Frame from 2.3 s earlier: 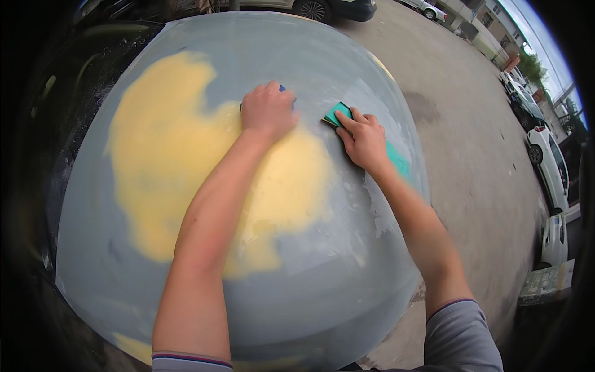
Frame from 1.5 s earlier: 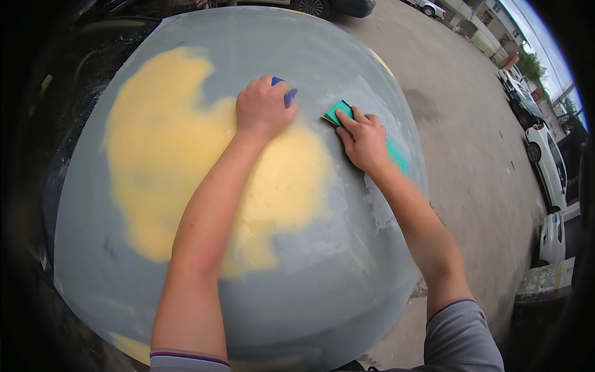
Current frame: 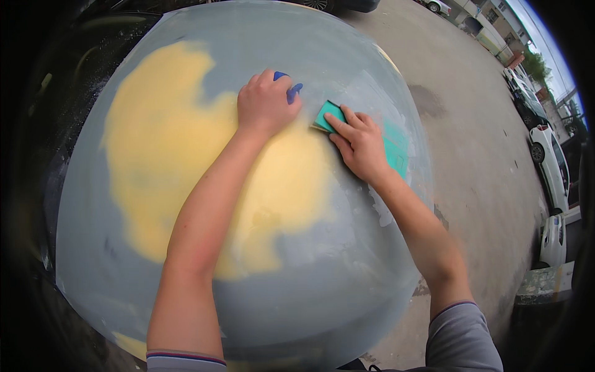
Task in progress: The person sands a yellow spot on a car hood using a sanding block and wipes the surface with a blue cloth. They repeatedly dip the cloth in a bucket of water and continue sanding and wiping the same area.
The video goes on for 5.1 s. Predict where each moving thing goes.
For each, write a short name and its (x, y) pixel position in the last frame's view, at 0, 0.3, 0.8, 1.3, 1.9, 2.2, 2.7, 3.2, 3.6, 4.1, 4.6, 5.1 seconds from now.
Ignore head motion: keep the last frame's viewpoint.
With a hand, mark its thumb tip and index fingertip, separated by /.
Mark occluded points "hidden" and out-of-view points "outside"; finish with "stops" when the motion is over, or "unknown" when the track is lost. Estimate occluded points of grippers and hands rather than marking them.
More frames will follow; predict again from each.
green sanding block with sandpaper: (363, 138) (359, 117) (321, 133) (291, 123) (292, 77) (296, 193) (295, 179) (296, 173) (295, 147) (287, 158) (268, 181) (231, 186)
blue cloth: (285, 87) (278, 76) (101, 172) (101, 176) (110, 176) (101, 187) (99, 187) (100, 185) (102, 178) (104, 173) stops
left hand: (293, 94)/(283, 92) (288, 87)/(276, 86) (109, 171)/(101, 172) (110, 176)/(101, 176) (118, 176)/(110, 177) (109, 186)/(101, 188) (108, 188)/(100, 189) (109, 184)/(101, 186) (110, 178)/(103, 178) (111, 173)/(104, 173) (110, 169)/(101, 168) (109, 171)/(100, 169)
right hand: (334, 138)/(328, 118) (327, 108)/(323, 90) (284, 126)/(275, 106) (253, 122)/(246, 103) (257, 73)/(256, 59) (267, 198)/(253, 176) (265, 175)/(259, 151) (265, 160)/(262, 136) (263, 139)/(260, 116) (254, 161)/(243, 139) (238, 190)/(221, 169) (204, 196)/(188, 178)

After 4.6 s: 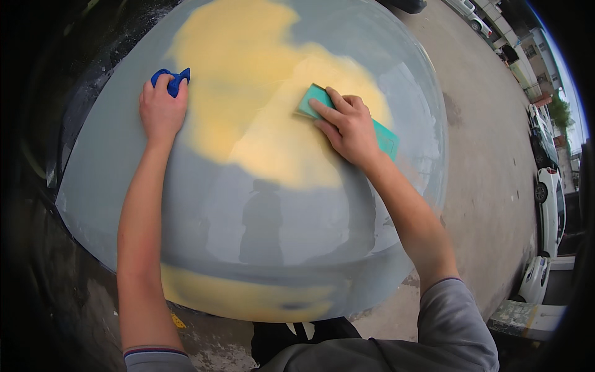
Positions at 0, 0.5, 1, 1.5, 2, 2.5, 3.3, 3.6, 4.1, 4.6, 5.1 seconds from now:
green sanding block with sandpaper: (350, 123) (318, 118) (308, 101) (310, 69) (344, 59) (354, 53) (348, 77) (345, 95) (355, 99) (359, 94) (362, 99)
blue cloth: (171, 80) (169, 82) (180, 76) (180, 84) (183, 78) (185, 77) (171, 82) (164, 88) (162, 88) stops
left hand: (181, 82)/(169, 79) (179, 83)/(167, 79) (190, 79)/(180, 75) (188, 84)/(179, 83) (191, 78)/(181, 76) (193, 78)/(184, 76) (180, 84)/(171, 83) (173, 90)/(164, 89) stops
right hand: (319, 125)/(313, 103) (288, 122)/(278, 102) (275, 101)/(265, 83) (274, 63)/(272, 49) (313, 47)/(316, 36) (327, 41)/(329, 31) (319, 73)/(315, 56) (320, 94)/(313, 76) (332, 99)/(325, 80) (338, 94)/(329, 75) (337, 95)/(332, 78)

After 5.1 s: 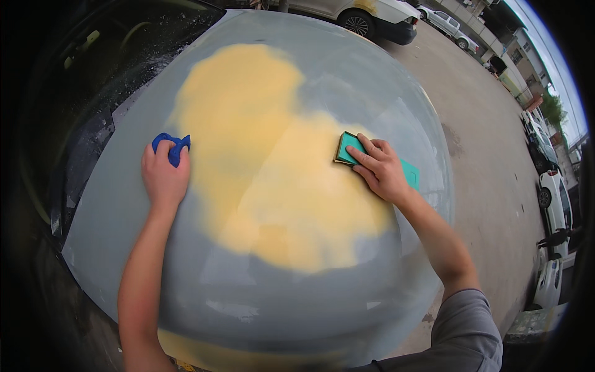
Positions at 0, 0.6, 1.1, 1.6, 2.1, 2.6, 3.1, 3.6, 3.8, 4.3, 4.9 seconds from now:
green sanding block with sandpaper: (378, 163) (371, 103) (365, 98) (355, 156) (340, 189) (317, 223) (320, 225) (323, 222) (314, 107) (328, 125) (335, 128)
blue cloth: (172, 147) (193, 136) (200, 135) (191, 137) (189, 136) (189, 136) (190, 138) (187, 141) (199, 131) (192, 138) (189, 139)
left hand: (183, 149)/(173, 146) (203, 140)/(193, 136) (210, 137)/(200, 134) (200, 143)/(190, 139) (199, 140)/(188, 136) (199, 142)/(189, 136) (202, 145)/(191, 141) (195, 146)/(184, 142) (208, 136)/(197, 132) (203, 142)/(192, 138) (202, 143)/(192, 139)
right hand: (354, 159)/(349, 141) (344, 95)/(340, 82) (338, 91)/(335, 78) (323, 158)/(316, 138) (309, 188)/(299, 167) (291, 233)/(275, 216) (295, 238)/(278, 220) (296, 224)/(282, 208) (281, 102)/(277, 87) (299, 125)/(292, 108) (310, 130)/(301, 112)

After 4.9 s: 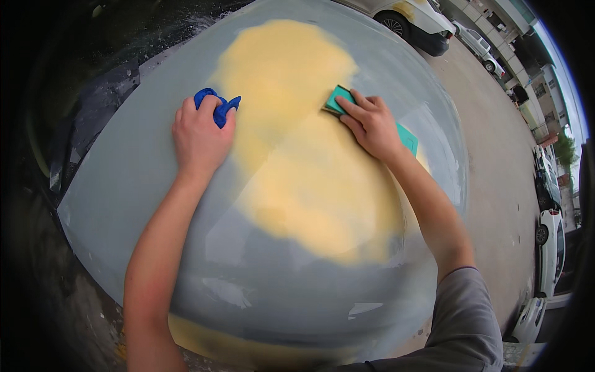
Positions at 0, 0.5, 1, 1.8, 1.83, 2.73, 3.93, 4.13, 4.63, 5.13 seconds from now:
green sanding block with sandpaper: (373, 122) (392, 198) (395, 215) (445, 324) (442, 345) outside outside outside (382, 330) (392, 322)
blue cloth: (218, 106) (208, 111) (201, 109) (200, 102) (197, 100) (295, 365) outside (488, 301) (332, 130) (187, 96)
left hand: (232, 112)/(221, 107) (223, 114)/(213, 109) (214, 113)/(204, 106) (220, 111)/(211, 101) (206, 112)/(199, 103) (292, 371)/(293, 367) outside (413, 323)/(417, 287) (347, 179)/(349, 142) (187, 82)/(179, 72)
right hand: (347, 119)/(342, 99) (369, 198)/(365, 178) (366, 208)/(364, 189) (427, 332)/(448, 318) (436, 343)/(457, 328) outside/(282, 371) outside outside (418, 320)/(401, 308) (426, 306)/(410, 294)

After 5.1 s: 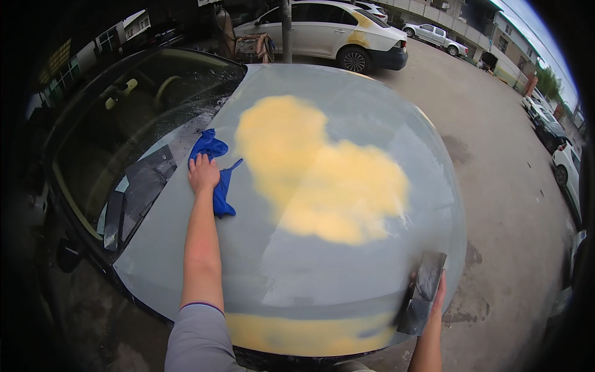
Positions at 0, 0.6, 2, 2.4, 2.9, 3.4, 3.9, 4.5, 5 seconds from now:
green sanding block with sandpaper: (421, 293) (414, 296) (281, 220) (261, 195) (268, 194) (270, 188) (270, 189) (267, 199) (264, 195)
blue cloth: (214, 172) (355, 145) (205, 234) stops
left hand: (213, 161)/(204, 155) (358, 153)/(362, 144) (279, 240)/(284, 225) (242, 208)/(269, 202) (243, 210)/(274, 206) (250, 198)/(277, 196) (250, 197)/(276, 197) (240, 212)/(270, 209) (241, 206)/(267, 204)
right hand: (446, 269)/(426, 264) (439, 273)/(417, 266) (335, 235)/(351, 216) (327, 148)/(341, 134) (325, 127)/(337, 118) (331, 220)/(348, 197) (345, 280)/(362, 253) (358, 133)/(370, 124) (365, 168)/(376, 154)

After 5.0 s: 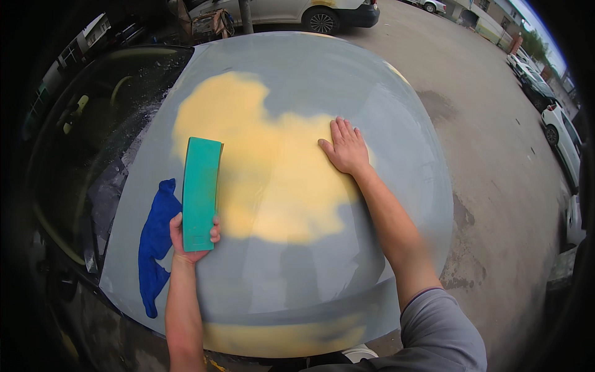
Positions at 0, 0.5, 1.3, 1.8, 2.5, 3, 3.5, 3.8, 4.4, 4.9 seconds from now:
green sanding block with sandpaper: (201, 194) (200, 197) (203, 191) (300, 258) (250, 311) (248, 307) (254, 330) (253, 309) (289, 222) (283, 227)
blue cloth: (156, 242) (156, 242) (156, 242) (156, 242) (156, 242) (156, 242) (156, 242) (156, 242) (161, 241) (163, 229)
left hand: (178, 212)/(206, 204) (177, 214)/(206, 203) (178, 207)/(208, 201) (290, 296)/(281, 257) (240, 308)/(236, 285) (260, 334)/(247, 313) (243, 309)/(235, 284) (221, 305)/(219, 290) (177, 247)/(161, 233) (174, 234)/(160, 221)
right hand: (321, 142)/(335, 122) (340, 225)/(356, 194) (356, 194)/(371, 168) (304, 265)/(318, 229) (270, 283)/(247, 276) (277, 296)/(236, 280) (256, 308)/(251, 276) (250, 312)/(236, 275) (273, 236)/(247, 216) (254, 240)/(239, 218)

